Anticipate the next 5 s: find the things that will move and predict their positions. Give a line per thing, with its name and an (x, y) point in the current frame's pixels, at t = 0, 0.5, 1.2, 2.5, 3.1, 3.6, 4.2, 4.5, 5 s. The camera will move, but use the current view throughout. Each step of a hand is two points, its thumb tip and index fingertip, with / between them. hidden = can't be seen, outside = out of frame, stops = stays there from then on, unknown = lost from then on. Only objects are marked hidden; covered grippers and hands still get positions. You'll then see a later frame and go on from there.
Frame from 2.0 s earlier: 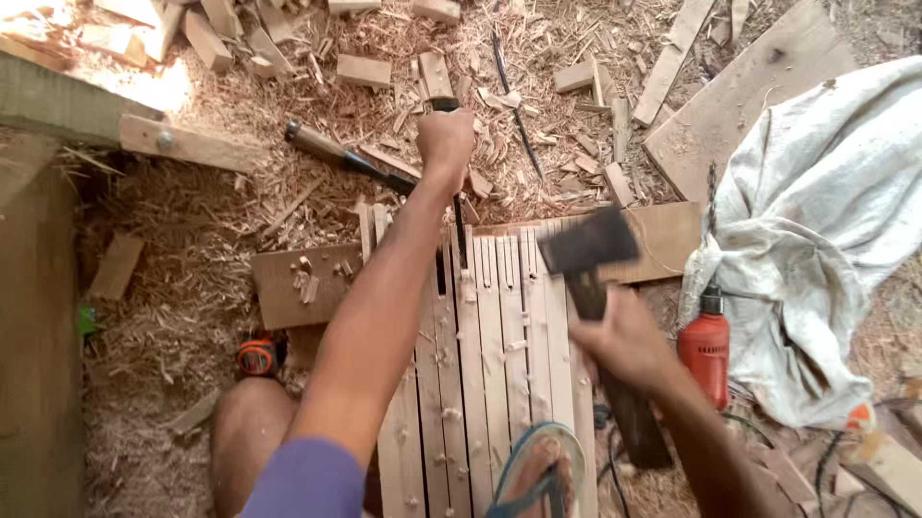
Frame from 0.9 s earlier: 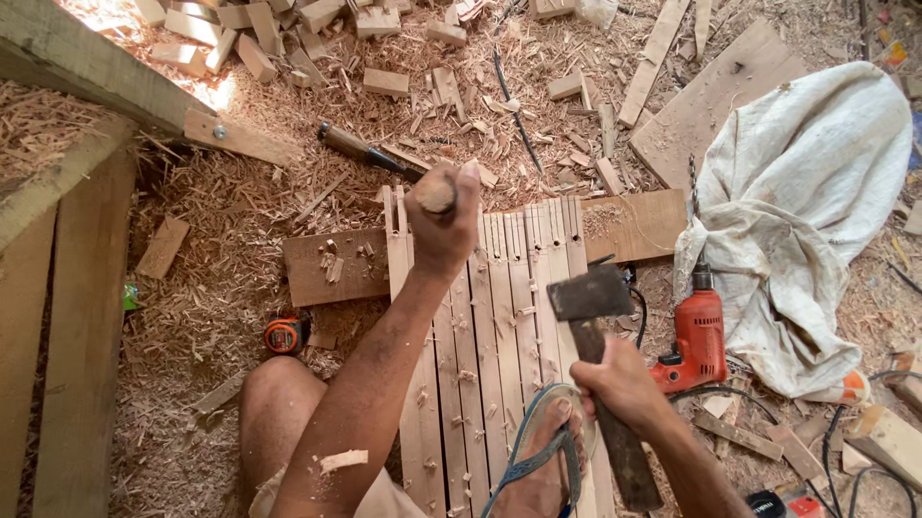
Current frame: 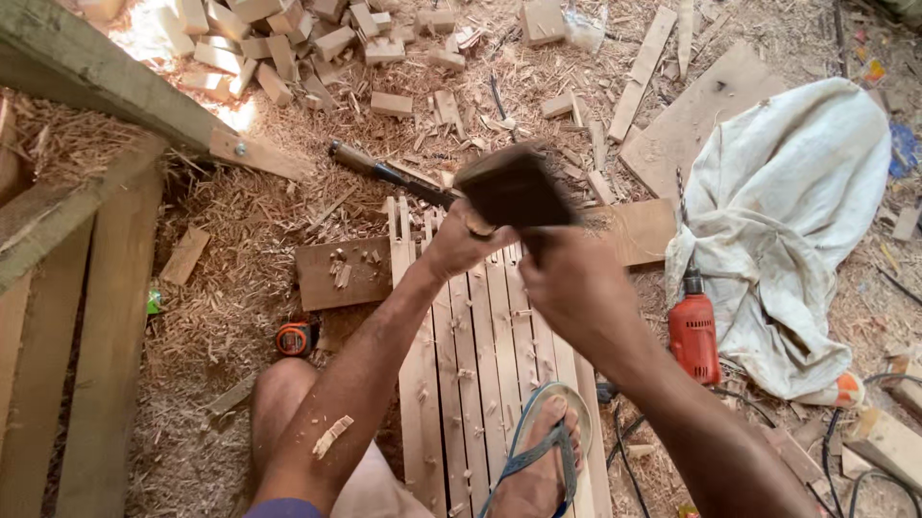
small axe with dark wooden handle: (536, 223) (582, 350) (561, 363) (556, 373) (559, 363) (619, 327) (634, 274) (591, 238) (545, 217)
narrow black chisel with wooden butt: (473, 230) (477, 281) (486, 299) (395, 145) stops
wide chisel with metal-capped wooden handle: (392, 173) (392, 173) (392, 173) (378, 194) (425, 162) (481, 210) (477, 204) (479, 199) (472, 183)
left hand: (515, 227)/(501, 236) (507, 232)/(497, 262) (519, 309)/(503, 328) (354, 163)/(331, 166) (457, 141)/(446, 159) (515, 184)/(500, 196) (507, 179)/(499, 187) (508, 179)/(504, 181) (510, 176)/(508, 184)
right hand: (531, 254)/(545, 246) (556, 360)/(562, 372) (545, 390)/(550, 397) (543, 404)/(547, 403) (538, 378)/(543, 379) (574, 343)/(591, 342) (573, 311)/(595, 291) (537, 261)/(559, 229) (520, 251)/(540, 209)

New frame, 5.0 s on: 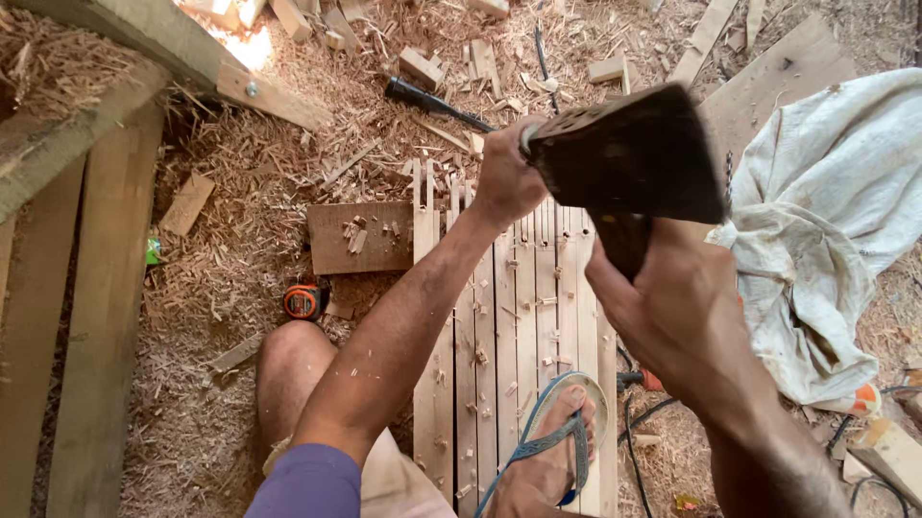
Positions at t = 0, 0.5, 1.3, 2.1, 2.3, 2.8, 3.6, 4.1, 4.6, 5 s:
small axe with dark wooden handle: (630, 209) (574, 181) (633, 232) (676, 243) (587, 237) (645, 264) (585, 177) (568, 193) (600, 240) (649, 227)
wide chisel with metal-capped wooden handle: (524, 154) (528, 148) (534, 138) (545, 197) (538, 188) (520, 164) hidden hidden (525, 180) (524, 170)
left hand: (574, 151)/(569, 160) (574, 170)/(572, 169) (577, 111)/(564, 128) (583, 190)/(579, 181) (581, 204)/(575, 195) (552, 142)/(546, 157) (563, 164)/(567, 163) (567, 185)/(569, 182) (566, 150)/(555, 163) (564, 146)/(552, 160)
right hand: (595, 246)/(622, 199) (575, 218)/(598, 189) (607, 263)/(637, 233) (605, 256)/(624, 259) (574, 273)/(599, 247) (612, 289)/(644, 284) (571, 218)/(601, 197) (569, 238)/(589, 205) (584, 272)/(607, 253) (618, 261)/(642, 233)

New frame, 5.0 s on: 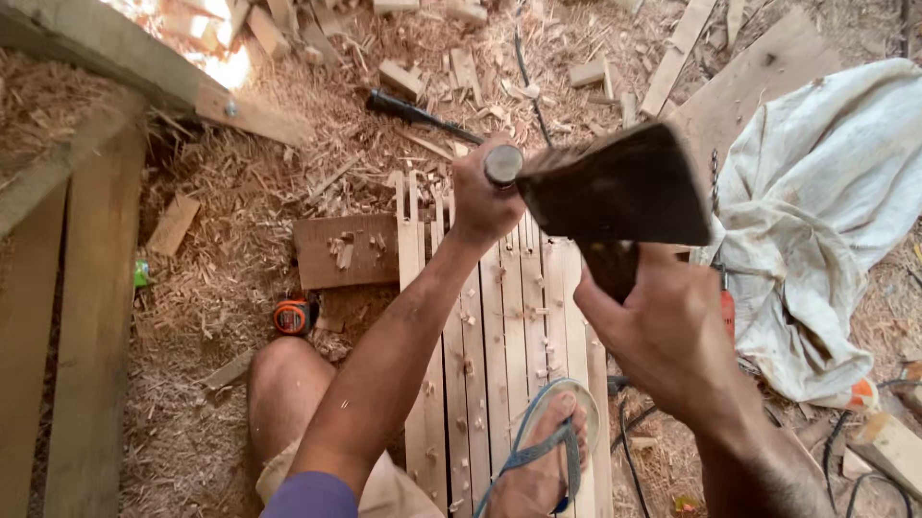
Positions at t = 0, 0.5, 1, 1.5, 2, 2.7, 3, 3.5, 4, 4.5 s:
small axe with dark wooden handle: (615, 237) (580, 244) (585, 188) (617, 218) (556, 183) (552, 190) (559, 220) (574, 326) (572, 346) (572, 357)
narrow black chisel with wooden butt: (421, 118) (421, 118) (421, 118) (421, 118) (421, 118) (421, 118) (421, 118) (421, 118) (421, 118) (432, 61)
wide chisel with metal-capped wooden handle: (498, 180) (498, 145) (503, 170) (490, 160) hidden hidden hidden (371, 106) (322, 91) (330, 118)
left hand: (537, 155)/(526, 170) (547, 129)/(536, 143) (546, 158)/(544, 153) (531, 136)/(526, 151) (560, 159)/(558, 165) (551, 167)/(552, 171) (558, 192)/(553, 186) (378, 92)/(391, 118) (376, 112)/(356, 126) (412, 68)/(401, 59)
right hand: (585, 273)/(610, 243) (568, 272)/(586, 237) (566, 228)/(579, 172) (584, 262)/(603, 242) (556, 225)/(575, 193) (555, 220)/(570, 189) (559, 253)/(576, 231) (561, 347)/(570, 354) (557, 373)/(559, 365) (558, 383)/(564, 372)

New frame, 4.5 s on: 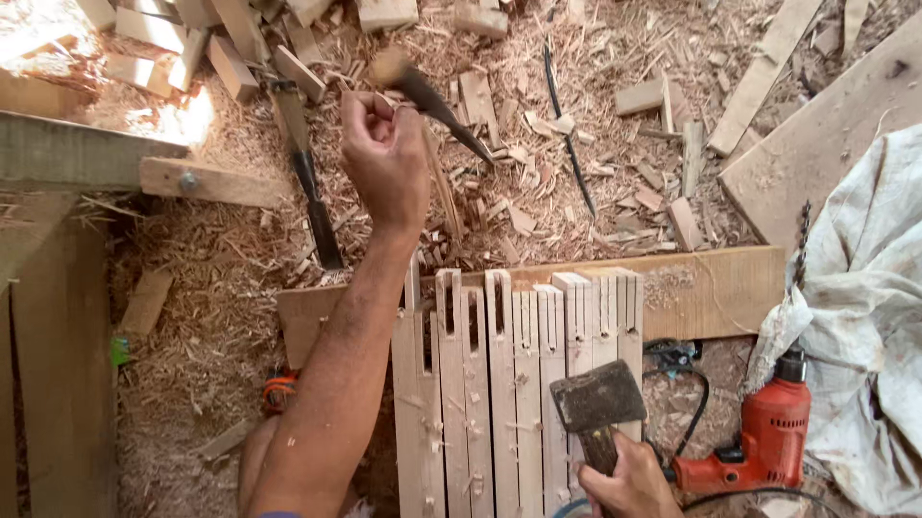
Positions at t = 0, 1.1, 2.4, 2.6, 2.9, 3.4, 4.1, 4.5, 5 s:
small axe with dark wooden handle: (599, 432) (598, 433) (607, 432) (608, 429) (614, 446) (618, 445) (758, 485) (546, 360) (560, 312)
narrow black chisel with wooden butt: (429, 104) (515, 104) (501, 176) (515, 151) (469, 271) (464, 256) (511, 265) (505, 272) (505, 232)
left hand: (405, 110)/(390, 99) (548, 129)/(542, 124) (527, 105)/(528, 130) (548, 99)/(548, 123) (514, 225)/(519, 243) (507, 207)/(513, 226) (552, 223)/(553, 234) (561, 229)/(550, 222) (566, 224)/(559, 205)
right hand: (582, 465)/(589, 446) (584, 473)/(594, 445) (590, 457)/(596, 450) (590, 454)/(595, 448) (586, 450)/(596, 447) (593, 453)/(595, 435) (669, 510)/(696, 475) (553, 393)/(586, 385) (566, 373)/(588, 324)

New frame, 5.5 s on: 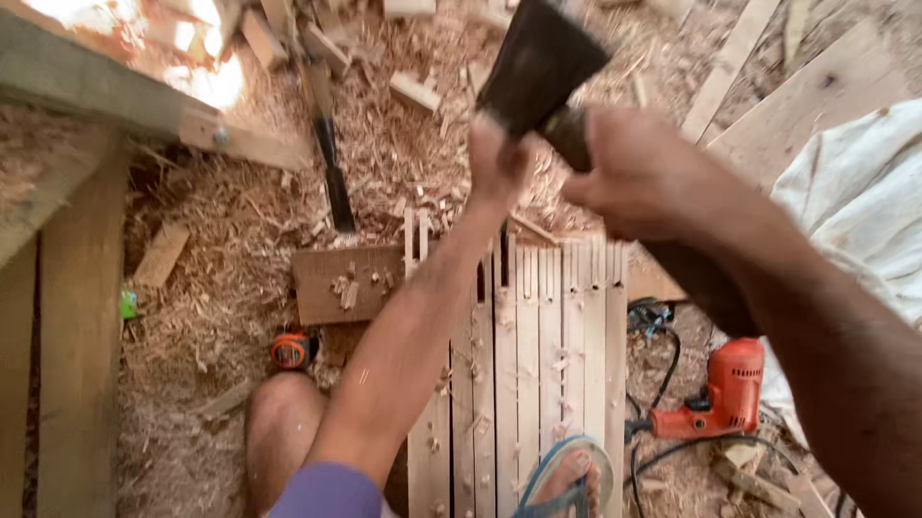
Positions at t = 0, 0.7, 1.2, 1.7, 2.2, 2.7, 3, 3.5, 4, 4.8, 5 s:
small axe with dark wooden handle: (591, 151) (604, 127) (649, 260) (606, 362) (637, 330) (606, 141) (636, 120) (607, 113) (643, 294) (591, 376) (589, 375)
narrow black chisel with wooden butt: (500, 173) (496, 165) (497, 175) (468, 165) (471, 223) (499, 170) (498, 173) (498, 173) (497, 178) (460, 210) (445, 241)
left hand: (539, 121)/(534, 132) (524, 120)/(521, 130) (523, 122)/(521, 141) (538, 122)/(527, 149) (520, 179)/(518, 202) (524, 116)/(520, 135) (524, 122)/(519, 139) (524, 131)/(519, 138) (516, 129)/(516, 141) (503, 166)/(495, 185) (476, 180)/(475, 204)
right hand: (587, 183)/(594, 153) (546, 97)/(558, 103) (609, 284)/(622, 286) (584, 364)/(594, 371) (610, 347)/(622, 348) (560, 134)/(575, 130) (560, 119)/(580, 116) (552, 132)/(565, 121) (608, 302)/(617, 308) (570, 391)/(578, 387) (568, 386)/(576, 384)

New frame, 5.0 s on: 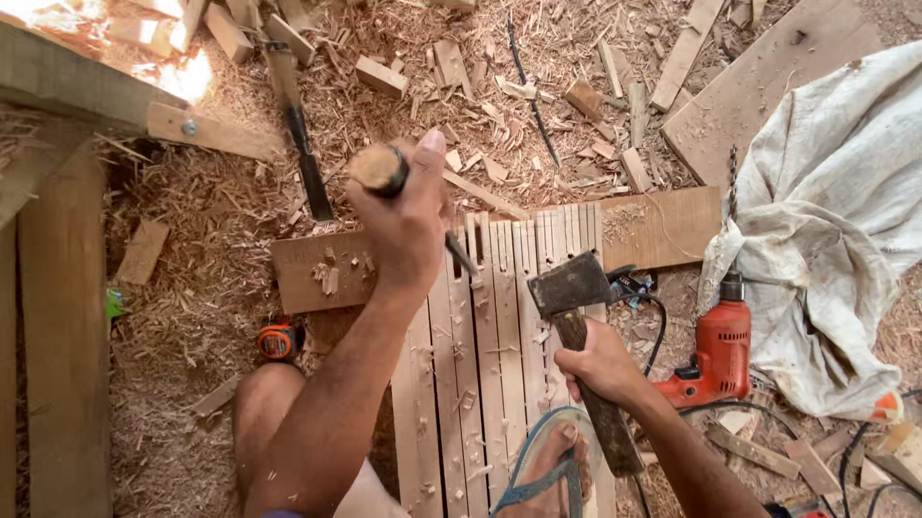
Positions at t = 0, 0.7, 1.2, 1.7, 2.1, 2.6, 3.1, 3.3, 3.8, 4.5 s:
small axe with dark wooden handle: (579, 345) (676, 280) (550, 266) (564, 249) (606, 294) (602, 311) (601, 353) (589, 382) (573, 384) (580, 388)
narrow black chisel with wooden butt: (411, 206) (484, 219) (474, 238) (479, 211) (484, 190) (481, 261) (487, 312) (489, 305) (477, 275) (510, 197)
left hand: (437, 143)/(438, 167) (513, 174)/(516, 195) (511, 198)/(519, 208) (526, 212)/(528, 202) (521, 164)/(511, 197) (513, 252)/(519, 250) (528, 283)/(501, 309) (526, 328)/(503, 347) (528, 232)/(509, 266) (560, 164)/(549, 191)
right hand: (559, 358)/(566, 356) (623, 325)/(645, 307) (544, 320)/(555, 248) (555, 306)/(582, 269) (570, 319)/(595, 289) (546, 331)/(577, 328) (576, 366)/(582, 357) (567, 390)/(574, 392) (554, 392)/(560, 395) (561, 395)/(565, 392)

